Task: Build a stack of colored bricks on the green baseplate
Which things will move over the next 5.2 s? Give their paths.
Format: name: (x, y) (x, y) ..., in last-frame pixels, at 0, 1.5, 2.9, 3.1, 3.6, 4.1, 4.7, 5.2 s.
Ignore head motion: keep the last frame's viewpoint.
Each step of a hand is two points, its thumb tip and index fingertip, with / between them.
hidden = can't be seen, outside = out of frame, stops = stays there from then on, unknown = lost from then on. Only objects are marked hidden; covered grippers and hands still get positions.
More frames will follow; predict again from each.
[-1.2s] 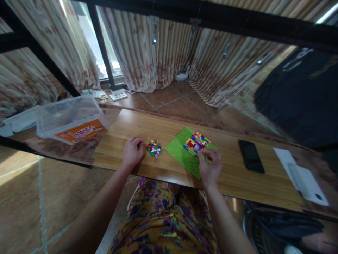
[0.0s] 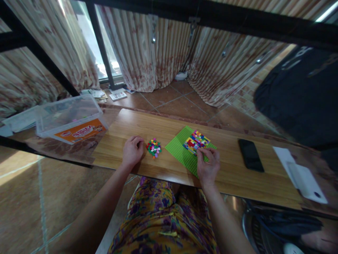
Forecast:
small lilac brick: (157, 152) (157, 152) (156, 153) (158, 154) (160, 156) (163, 156) stops
right hand: (200, 150)/(199, 149) (173, 155)/(171, 154) (156, 157)/(155, 156) (157, 156)/(157, 156) (160, 159)/(159, 156) (163, 158)/(161, 158) stops

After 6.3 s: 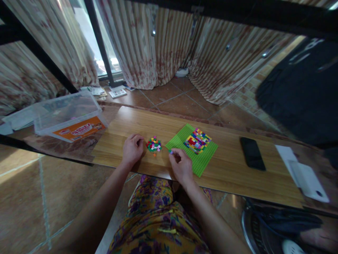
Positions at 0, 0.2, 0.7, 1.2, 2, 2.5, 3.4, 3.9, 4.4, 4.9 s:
small lilac brick: (172, 152) (178, 150) (188, 148) (192, 149) (189, 150) (183, 150) (179, 152) (196, 152) (203, 154) (202, 150)
right hand: (172, 155)/(170, 152) (179, 154)/(176, 149) (188, 152)/(187, 148) (193, 150)/(193, 149) (187, 151)/(187, 151) (181, 151)/(181, 152) (178, 153)/(176, 154) (197, 154)/(194, 152) (203, 154)/(204, 154) (202, 150)/(205, 151)

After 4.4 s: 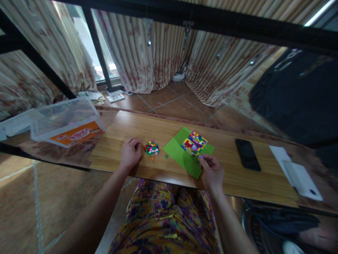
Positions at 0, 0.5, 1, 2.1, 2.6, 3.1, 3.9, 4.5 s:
small green brick: (166, 156) (166, 156) (166, 156) (166, 156) (166, 156) (166, 156) (163, 155) (188, 162)
left hand: (140, 144)/(143, 145) (140, 144)/(143, 144) (140, 144)/(143, 144) (140, 144)/(143, 144) (139, 144)/(142, 144) (139, 144)/(142, 144) (148, 147)/(145, 140) (158, 147)/(159, 145)
right hand: (200, 157)/(201, 156) (199, 152)/(201, 153) (200, 152)/(201, 154) (199, 150)/(200, 157) (212, 146)/(207, 154) (185, 146)/(191, 132) (165, 158)/(161, 160) (190, 165)/(186, 161)

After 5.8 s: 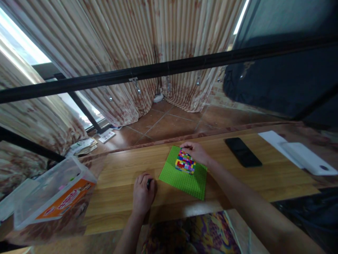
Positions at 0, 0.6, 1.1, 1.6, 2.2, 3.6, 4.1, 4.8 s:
small pink brick: hidden hidden hidden hidden hidden (154, 185) (176, 164) (184, 150)
left hand: (153, 180)/(154, 180) (153, 180)/(154, 180) (153, 181)/(154, 180) (153, 181)/(154, 180) (153, 182)/(154, 180) (152, 186)/(152, 176) (150, 188)/(152, 176) (150, 188)/(152, 176)
right hand: (182, 150)/(180, 150) (184, 147)/(179, 150) (183, 149)/(175, 150) (182, 149)/(176, 150) (183, 150)/(176, 147) (154, 182)/(151, 180) (177, 166)/(178, 161) (185, 150)/(181, 145)

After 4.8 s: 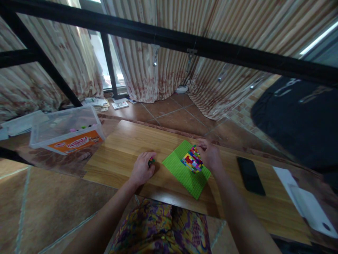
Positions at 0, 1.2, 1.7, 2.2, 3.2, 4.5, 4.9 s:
right hand: (198, 147)/(196, 141) (195, 149)/(196, 142) (194, 145)/(192, 147) (195, 146)/(192, 147) (198, 147)/(194, 149) (159, 164)/(155, 160) (157, 160)/(155, 161)

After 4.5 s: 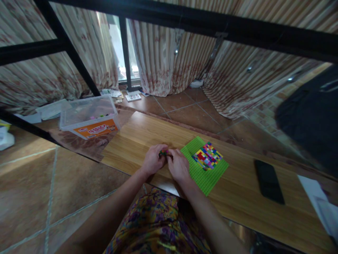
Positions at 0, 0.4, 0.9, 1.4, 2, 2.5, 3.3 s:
small magenta brick: (168, 154) (167, 152) (190, 152) (217, 148) (207, 144) stops
right hand: (170, 157)/(166, 153) (168, 153)/(166, 154) (191, 154)/(189, 152) (218, 148)/(216, 148) (207, 143)/(206, 143) stops

